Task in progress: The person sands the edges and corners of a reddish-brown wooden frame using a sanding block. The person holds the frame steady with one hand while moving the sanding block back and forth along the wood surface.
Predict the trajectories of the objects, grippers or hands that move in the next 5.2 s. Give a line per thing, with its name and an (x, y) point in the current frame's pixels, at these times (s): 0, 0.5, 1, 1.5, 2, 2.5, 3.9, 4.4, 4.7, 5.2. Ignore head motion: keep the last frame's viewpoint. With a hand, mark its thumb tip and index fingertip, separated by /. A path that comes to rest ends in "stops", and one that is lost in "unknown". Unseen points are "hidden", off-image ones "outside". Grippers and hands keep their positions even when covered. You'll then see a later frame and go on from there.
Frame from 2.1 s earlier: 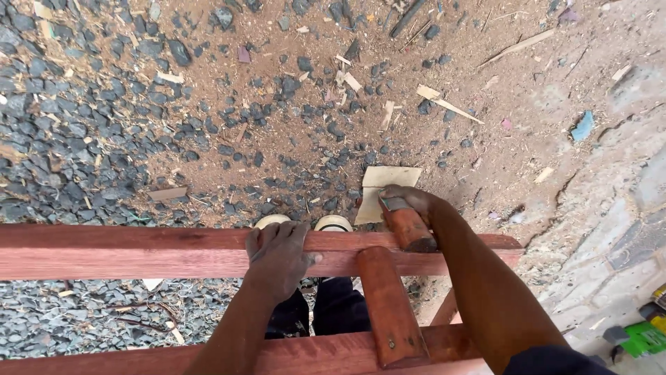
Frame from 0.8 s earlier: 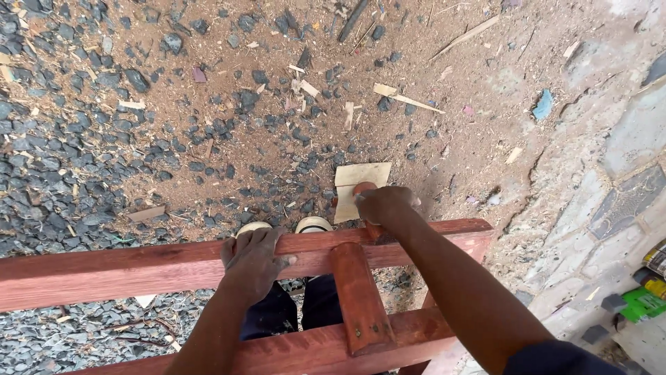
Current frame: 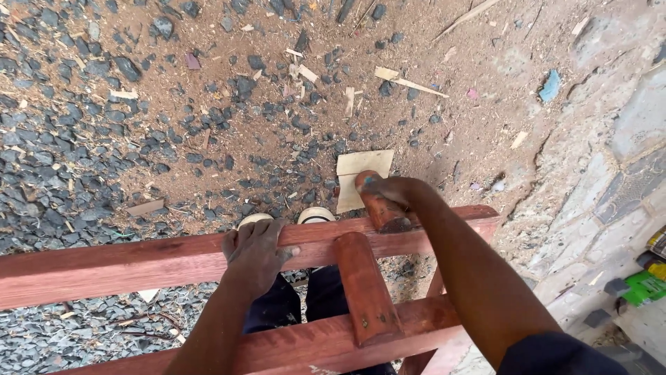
grey and teal sanding block: (371, 183) (366, 181) (374, 185) (363, 192) (367, 189) (371, 185) (370, 188) (494, 218) (516, 265) (486, 269)
left hand: (293, 245)/(284, 218) (284, 245)/(284, 219) (283, 245)/(285, 215) (292, 249)/(286, 221) (291, 247)/(286, 220) (294, 245)/(283, 218) (292, 244)/(288, 214) (302, 240)/(292, 213) (341, 245)/(325, 236) (420, 287)/(401, 286)
right hand: (360, 191)/(370, 194) (362, 197)/(372, 190) (370, 182)/(376, 189) (354, 198)/(367, 196) (355, 205)/(365, 191) (358, 196)/(375, 189) (359, 195)/(379, 194) (468, 223)/(490, 195) (490, 265)/(512, 247) (472, 272)/(498, 250)

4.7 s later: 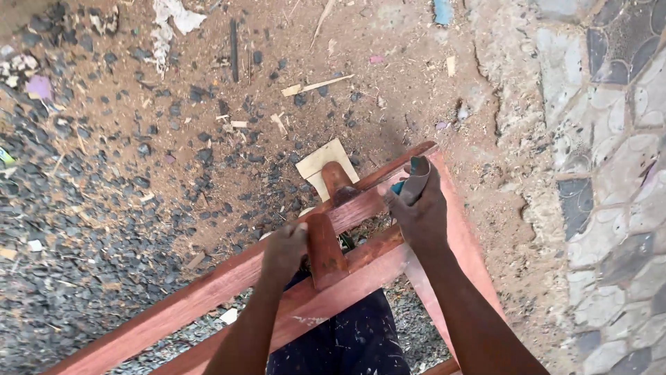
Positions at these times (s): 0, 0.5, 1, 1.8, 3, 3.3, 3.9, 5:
grey and teal sanding block: (413, 182) (397, 197) (388, 203) (397, 197) (430, 184) (388, 120) hidden hidden
left hand: (306, 229)/(301, 228) (344, 234)/(337, 239) (355, 237)/(345, 224) (356, 235)/(346, 234) (331, 213)/(327, 219) (341, 178)/(346, 184) (309, 139)/(320, 166) (315, 153)/(321, 178)
right hand: (382, 194)/(413, 169) (375, 206)/(409, 176) (369, 212)/(398, 179) (381, 208)/(406, 179) (413, 173)/(418, 174) (386, 125)/(389, 122) (327, 155)/(333, 171) (324, 178)/(328, 174)

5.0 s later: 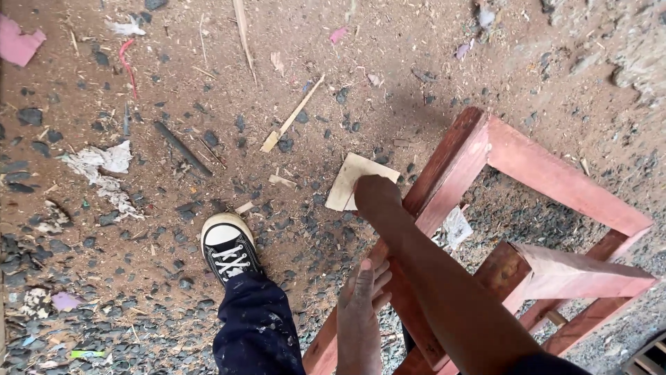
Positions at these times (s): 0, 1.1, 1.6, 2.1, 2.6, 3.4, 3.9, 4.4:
grey and teal sanding block: hidden hidden hidden (376, 183) (378, 193) (374, 197) (377, 260) (335, 230)
left hand: (363, 259)/(378, 257) (375, 263)/(380, 264) (369, 262)/(376, 258) (353, 262)/(362, 257) (353, 259)/(353, 253) (350, 259)/(349, 249) (354, 254)/(361, 256) (323, 230)/(330, 231)
right hand: (367, 204)/(368, 193) (375, 177)/(378, 180) (369, 214)/(372, 191) (367, 213)/(373, 179) (390, 222)/(372, 214) (385, 225)/(368, 218) (393, 282)/(383, 252) (392, 292)/(384, 259)

